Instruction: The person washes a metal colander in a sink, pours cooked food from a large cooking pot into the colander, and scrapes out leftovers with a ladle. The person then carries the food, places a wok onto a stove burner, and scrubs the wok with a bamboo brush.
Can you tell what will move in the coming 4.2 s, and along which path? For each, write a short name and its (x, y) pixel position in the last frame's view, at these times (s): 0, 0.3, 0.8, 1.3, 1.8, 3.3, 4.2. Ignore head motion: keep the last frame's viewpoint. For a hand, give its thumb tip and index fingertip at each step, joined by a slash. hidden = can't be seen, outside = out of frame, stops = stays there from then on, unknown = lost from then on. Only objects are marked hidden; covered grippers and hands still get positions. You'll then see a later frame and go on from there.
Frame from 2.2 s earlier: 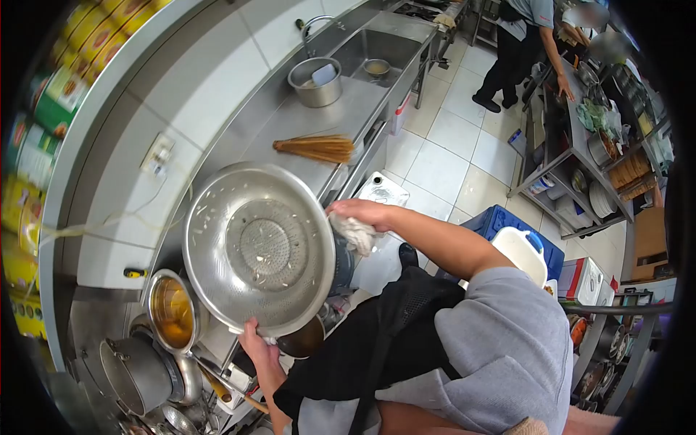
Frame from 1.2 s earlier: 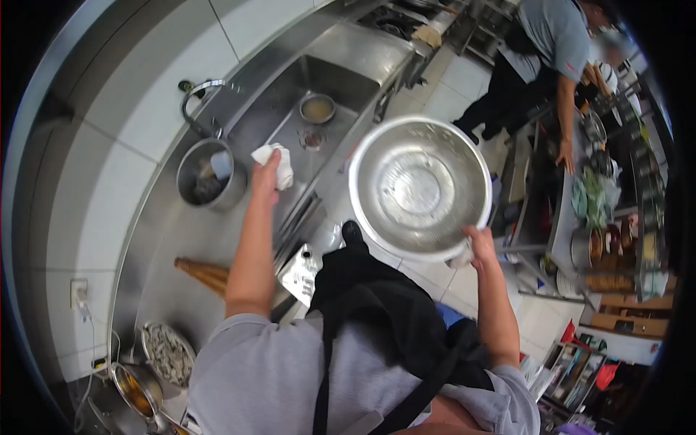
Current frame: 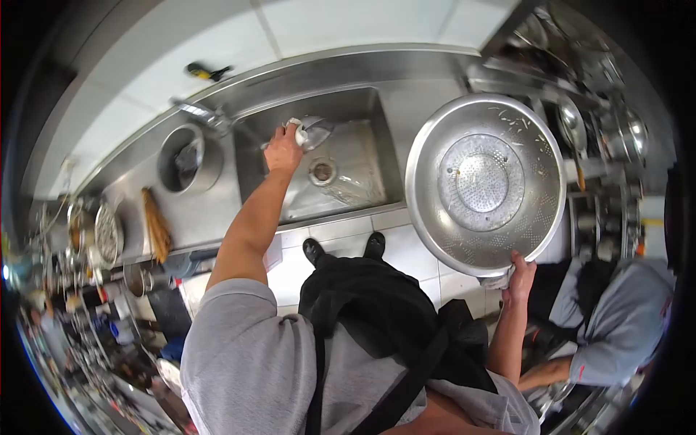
large metal colander: (485, 185) (377, 166) (280, 180) (280, 180) (277, 183) (292, 173) (262, 174)
small steel bowl: (313, 132) (218, 201) (200, 220) stops
small white cloth: (296, 132) (198, 229) (166, 276) (139, 246) (134, 248) stops
large white cloth: (500, 277) (438, 230) (356, 189) (145, 237) stops
blue sponge: (200, 159) (200, 159) (200, 159) (200, 159) (199, 152) (248, 161) (291, 161)
left hand: (298, 143)/(295, 127) (208, 229)/(203, 224) (160, 284)/(152, 270) (138, 254)/(130, 255) (272, 211)/(261, 194) (265, 182)/(262, 176) (239, 203)/(232, 192)
right hand: (514, 257)/(513, 248) (433, 204)/(431, 198) (310, 164)/(319, 160) (120, 233)/(120, 218) (194, 168)/(199, 161) (251, 170)/(255, 150) (305, 169)/(291, 164)

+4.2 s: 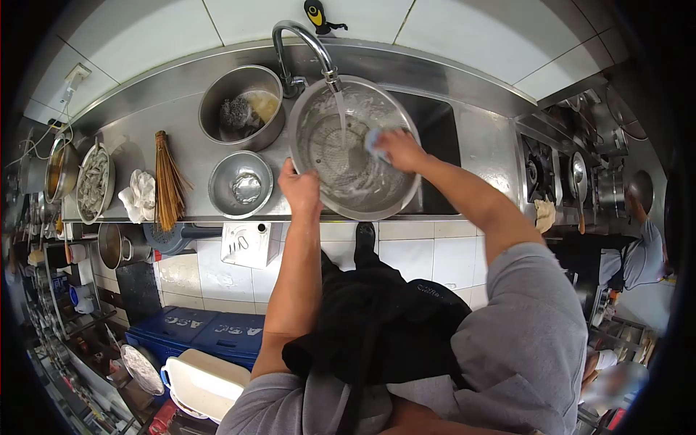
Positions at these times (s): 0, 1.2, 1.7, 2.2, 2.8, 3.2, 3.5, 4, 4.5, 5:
large metal colander: (355, 148) (363, 141) (375, 147) (375, 147) (352, 169) (367, 169) (374, 160) (371, 136) (361, 147) (375, 150)
blue sponge: (377, 145) (347, 187) (338, 185) (336, 160) (259, 117) stops
left hand: (316, 174)/(312, 158) (320, 166)/(315, 156) (327, 173)/(323, 159) (333, 165)/(328, 152) (330, 179)/(323, 173) (347, 141)/(340, 136) (364, 141)/(360, 128) (314, 153)/(328, 155) (326, 136)/(306, 140) (334, 186)/(326, 175)
right hand: (383, 158)/(369, 149) (359, 193)/(352, 186) (357, 188)/(340, 176) (339, 170)/(333, 156) (309, 103)/(299, 92) (323, 128)/(328, 119) (363, 128)/(353, 117) (420, 110)/(410, 100) (346, 170)/(342, 155) (323, 130)/(319, 130)

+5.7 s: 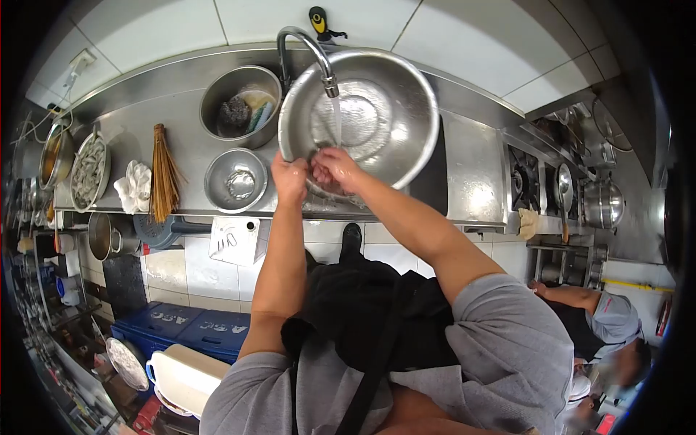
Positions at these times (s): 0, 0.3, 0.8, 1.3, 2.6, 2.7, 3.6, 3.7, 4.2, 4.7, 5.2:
large metal colander: (358, 123) (342, 145) (344, 163) (344, 162) (335, 130) (335, 129) (372, 137) (367, 131) (363, 172) (382, 171) (376, 147)
left hand: (306, 162)/(303, 147) (304, 174)/(296, 149) (309, 172)/(289, 150) (315, 152)/(299, 133) (292, 141)/(282, 138) (291, 138)/(281, 138) (311, 153)/(304, 142) (305, 143)/(300, 133) (332, 153)/(317, 142) (321, 186)/(307, 171) (353, 120)/(354, 114)
right hand: (316, 160)/(312, 164) (374, 122)/(372, 115) (322, 133)/(328, 131) (334, 130)/(333, 126) (321, 142)/(325, 143) (312, 139)/(317, 144) (325, 145)/(325, 152) (327, 143)/(325, 143) (334, 138)/(337, 134) (428, 137)/(429, 127) (416, 175)/(419, 167)

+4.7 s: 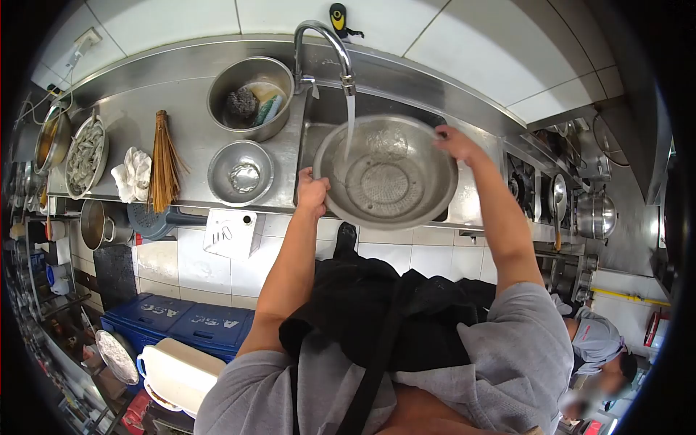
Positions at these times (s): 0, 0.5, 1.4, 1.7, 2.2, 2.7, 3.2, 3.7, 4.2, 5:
large metal colander: (385, 172) (381, 147) (360, 155) (360, 155) (360, 155) (360, 155) (360, 155) (360, 155) hidden hidden
small white cloth: (122, 182) (122, 182) (122, 182) (122, 182) (122, 182) (122, 182) (115, 172) (36, 209) (23, 209) (29, 201)
large white cloth: (138, 173) (138, 173) (138, 173) (138, 173) (138, 173) (138, 173) (130, 163) (47, 214) (27, 203) (26, 195)
left hand: (328, 183)/(313, 168) (365, 120)/(367, 114) (335, 188)/(320, 175) (272, 308)/(264, 302) (210, 345)/(206, 340) (124, 321)/(123, 317) (79, 273)/(81, 269) (45, 246)/(47, 240) (20, 210)/(25, 204) (27, 201)/(27, 199)
right hand: (435, 141)/(435, 132) (420, 178)/(422, 170) (313, 117)/(312, 117) (311, 82)/(309, 85) (366, 159)/(369, 152) (141, 209)/(149, 210) (111, 187)/(113, 163) (35, 220)/(33, 204) (24, 215)/(22, 199) (18, 192)/(19, 189)

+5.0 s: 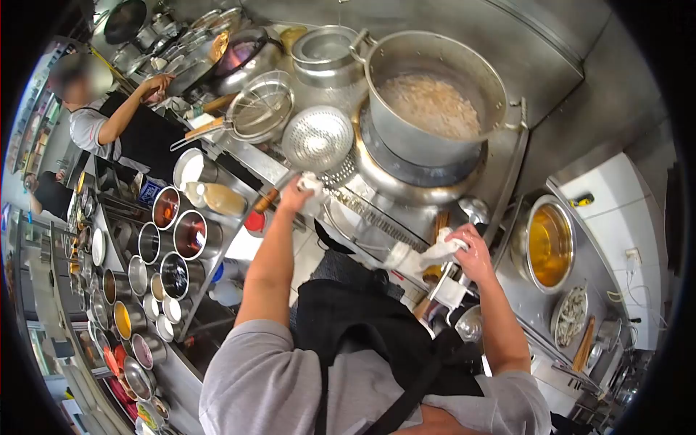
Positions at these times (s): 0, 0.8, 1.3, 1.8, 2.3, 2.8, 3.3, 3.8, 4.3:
large white cloth: (435, 253) (382, 181) (408, 205) (435, 197) (434, 213) (417, 210) (397, 206) (412, 171) (354, 313)
left hand: (311, 191)/(300, 179) (361, 162)/(382, 171) (412, 187)/(407, 180) (443, 194)/(448, 191) (443, 195)/(443, 194) (417, 204)/(412, 190) (366, 168)/(369, 163) (442, 37)/(466, 43) (335, 287)/(348, 295)
right hand: (456, 251)/(450, 240) (380, 189)/(376, 181) (430, 191)/(409, 180) (413, 211)/(415, 209) (422, 221)/(425, 221) (414, 222)/(428, 199) (420, 209)/(426, 205) (471, 200)/(473, 201) (412, 300)/(414, 289)

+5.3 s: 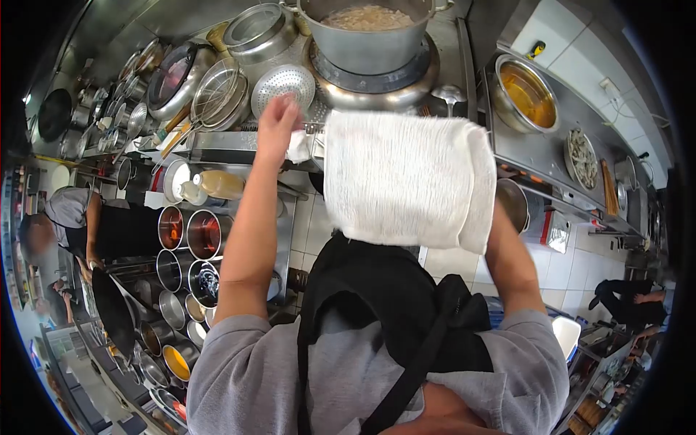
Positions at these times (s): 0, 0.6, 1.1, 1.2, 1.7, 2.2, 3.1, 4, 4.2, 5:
small white cloth: (299, 147) (298, 148) (253, 31) (257, 23) (281, 6) (278, 3) outside (653, 216) (651, 227) (648, 252)
large white cloth: (408, 181) (421, 114) outside outside (446, 6) (442, 4) (619, 217) (619, 360) (618, 358) (632, 345)
large two-handled cooking pot: (368, 24) (368, 24) (368, 24) (368, 24) (371, 24) (363, 28) (515, 111) (622, 292) (623, 293) (631, 301)
left hand: (297, 106)/(296, 98) (300, 146)/(293, 133) (247, 18)/(259, 22) (252, 8)/(256, 14) outside outside outside (657, 227)/(656, 220) (655, 238)/(656, 232) (652, 259)/(652, 255)
right hand: (460, 135)/(441, 136) (412, 100)/(418, 100) outside outside outside outside (650, 204)/(650, 204) (629, 361)/(628, 362) (625, 360)/(627, 360) (638, 343)/(638, 346)

